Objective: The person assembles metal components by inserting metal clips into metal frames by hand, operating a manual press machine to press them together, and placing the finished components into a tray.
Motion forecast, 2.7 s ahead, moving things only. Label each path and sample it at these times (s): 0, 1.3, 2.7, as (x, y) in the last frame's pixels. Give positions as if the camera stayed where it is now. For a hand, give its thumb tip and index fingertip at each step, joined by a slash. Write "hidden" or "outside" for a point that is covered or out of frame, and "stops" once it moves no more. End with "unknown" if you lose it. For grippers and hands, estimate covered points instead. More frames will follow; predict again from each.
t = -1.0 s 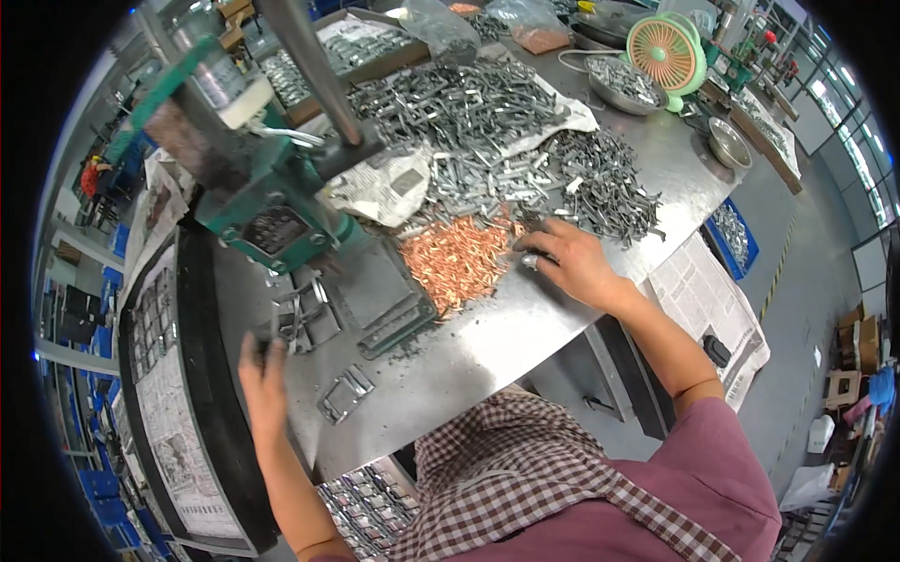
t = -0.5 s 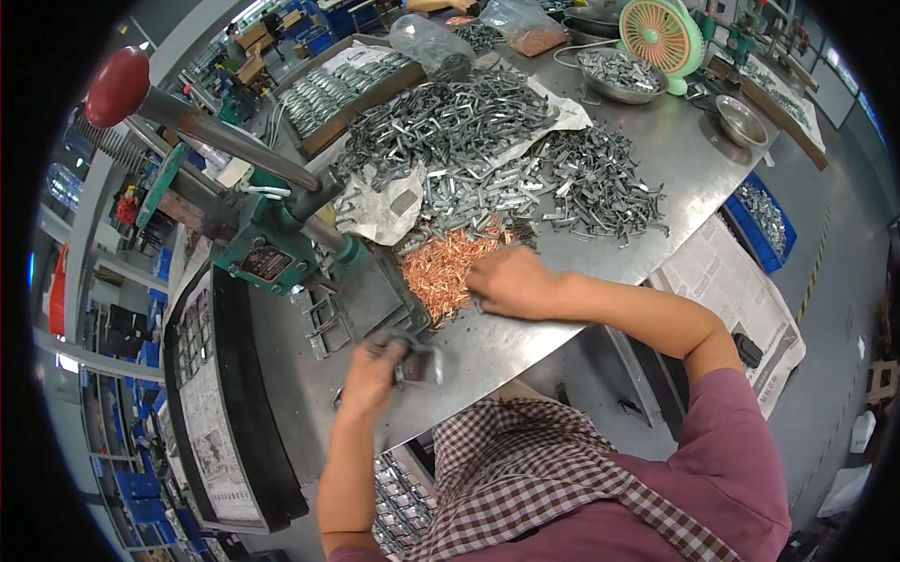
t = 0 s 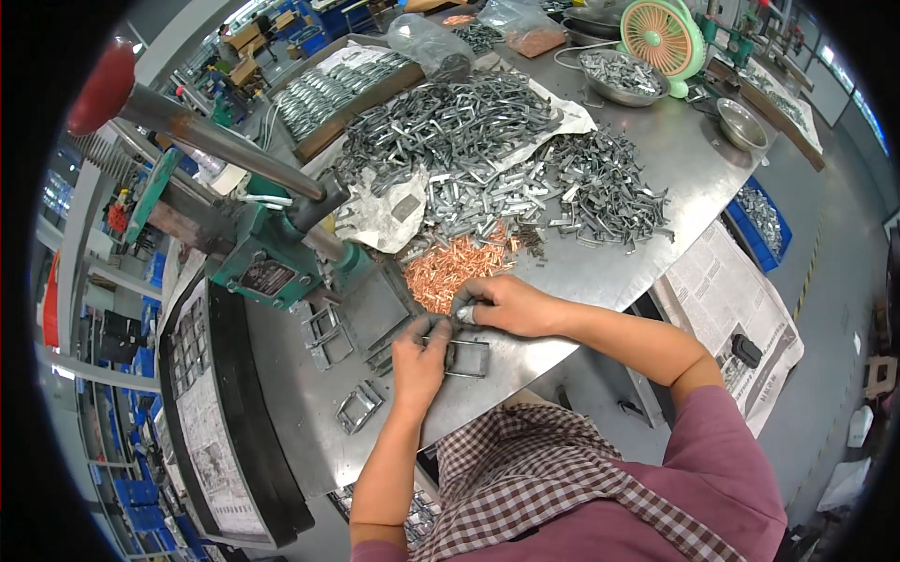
rectangular metal frame: (463, 357) (486, 341) (492, 366)
small silver metal clip: (465, 313) (465, 359) hidden
left hand: (449, 322)/(450, 324) (448, 339)/(469, 333) (449, 331)/(482, 331)
right hand: (473, 315)/(463, 303) (493, 224)/(483, 210) (514, 360)/(482, 343)

